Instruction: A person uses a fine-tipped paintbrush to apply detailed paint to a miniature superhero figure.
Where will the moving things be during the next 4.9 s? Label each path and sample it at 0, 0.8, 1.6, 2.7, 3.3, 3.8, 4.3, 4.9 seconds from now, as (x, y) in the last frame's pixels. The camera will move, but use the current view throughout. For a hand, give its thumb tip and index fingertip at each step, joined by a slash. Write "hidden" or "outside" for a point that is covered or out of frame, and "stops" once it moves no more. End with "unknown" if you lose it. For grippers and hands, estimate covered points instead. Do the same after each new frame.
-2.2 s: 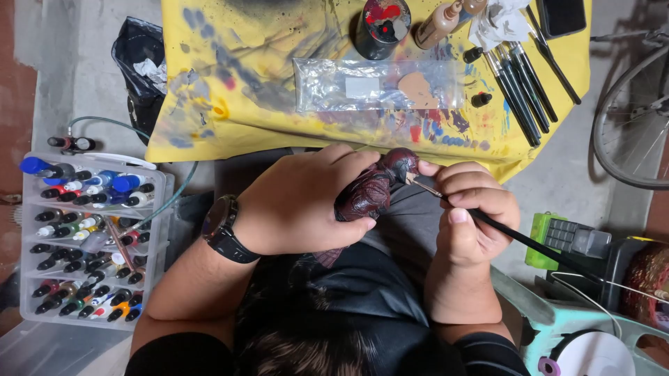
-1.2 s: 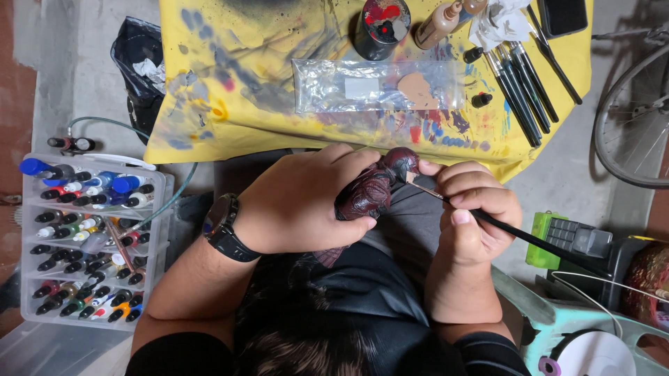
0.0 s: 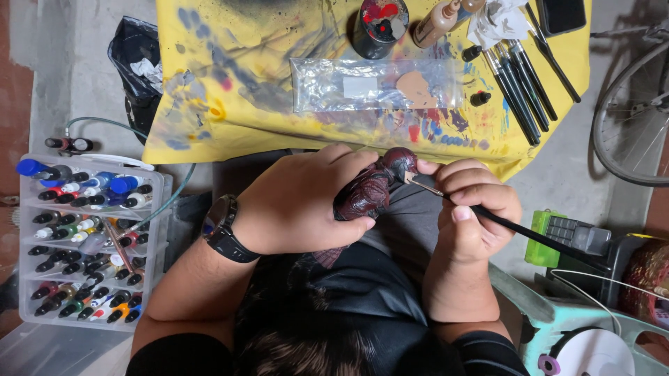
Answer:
dark red superhero figure: (363, 197) (348, 167) (345, 149) (342, 146) (341, 144) (347, 154) (358, 166) (344, 160)
long black fine-tipped paintbrush: (508, 223) (511, 140) (492, 128) (541, 121) (518, 98) (551, 134) (565, 164) (540, 177)
left hand: (364, 225)/(378, 162) (353, 185)/(353, 122) (351, 161)/(349, 103) (346, 160)/(344, 105) (347, 157)/(344, 105) (352, 174)/(350, 114) (362, 185)/(370, 121) (348, 182)/(345, 112)
right hand: (458, 208)/(456, 201) (484, 117)/(483, 110) (469, 114)/(468, 108) (516, 106)/(520, 100) (493, 96)/(493, 96) (525, 118)/(520, 119) (542, 140)/(541, 141) (519, 157)/(519, 153)

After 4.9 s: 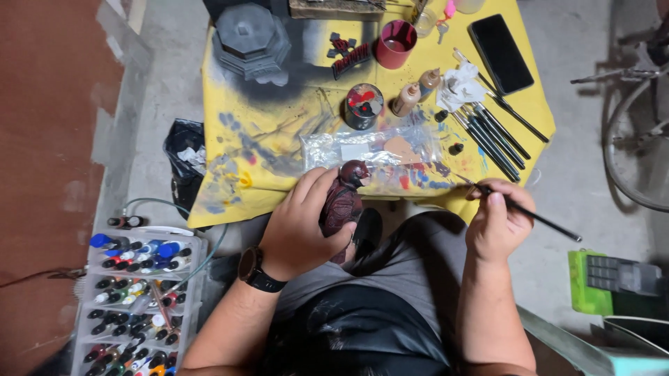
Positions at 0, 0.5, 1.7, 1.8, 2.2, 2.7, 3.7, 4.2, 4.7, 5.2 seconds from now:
dark red superhero figure: (342, 207) (275, 170) (239, 132) (240, 133) (241, 137) (241, 139) (237, 145) (244, 145) (256, 148) (258, 148)
long black fine-tipped paintbrush: (517, 207) (413, 241) (403, 222) stops
left hand: (347, 225)/(338, 170) (270, 182)/(236, 147) (219, 132)/(232, 95) (219, 133)/(232, 95) (224, 137)/(234, 99) (223, 142)/(238, 101) (210, 146)/(235, 109) (222, 145)/(247, 107) (238, 146)/(246, 112) (241, 147)/(246, 111)
right hand: (495, 192)/(495, 188) (393, 237)/(389, 232) (389, 218)/(384, 216) stops

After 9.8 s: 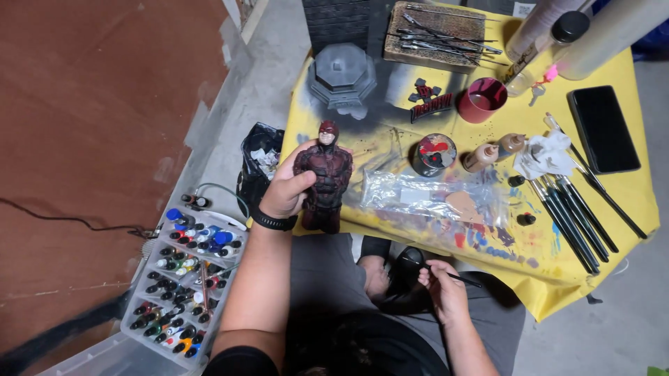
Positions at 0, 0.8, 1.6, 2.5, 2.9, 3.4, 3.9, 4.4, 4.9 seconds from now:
dark red superhero figure: (325, 175) (316, 196) (297, 192) (314, 212) (311, 219) (356, 251) (381, 275) stops
long black fine-tipped paintbrush: (448, 275) (446, 274) (446, 273) (447, 274) (435, 287) (521, 359) outside outside outside
left hand: (313, 174)/(326, 142) (333, 205)/(311, 157) (316, 198)/(281, 157) (320, 223)/(311, 173) (322, 228)/(310, 175) (378, 262)/(356, 208) (404, 292)/(380, 229) stops
right hand: (433, 266)/(428, 263) (434, 266)/(429, 263) (434, 266)/(429, 263) (434, 268)/(428, 264) (420, 285)/(416, 278) (504, 362)/(490, 327) (500, 363)/(486, 326) (480, 360)/(473, 324) (470, 349)/(470, 323)

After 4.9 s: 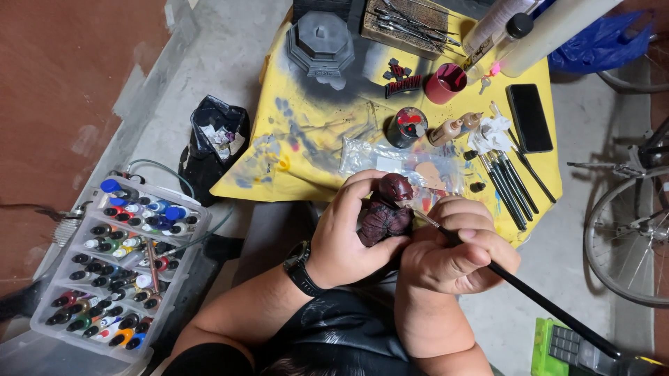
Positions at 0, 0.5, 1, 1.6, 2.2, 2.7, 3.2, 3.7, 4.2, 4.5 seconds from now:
long black fine-tipped paintbrush: (514, 281) (514, 276) (514, 275) (516, 267) (517, 265) (516, 266) (516, 268) (514, 266) stops
right hand: (482, 257)/(472, 245) (482, 250)/(469, 239) (482, 251)/(469, 239) (496, 247)/(468, 232) (499, 247)/(470, 232) (496, 249)/(466, 231) (496, 250)/(466, 232) (492, 250)/(465, 232) (498, 246)/(468, 230) (494, 244)/(464, 229)

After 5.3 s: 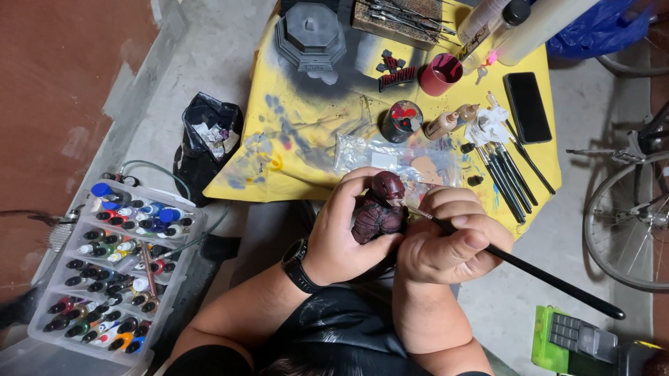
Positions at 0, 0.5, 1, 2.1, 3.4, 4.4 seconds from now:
long black fine-tipped paintbrush: (512, 259) (517, 250) (521, 240) (502, 279) stops
right hand: (486, 241)/(457, 226) (494, 233)/(467, 222) (500, 227)/(470, 217) (479, 260)/(455, 238) stops

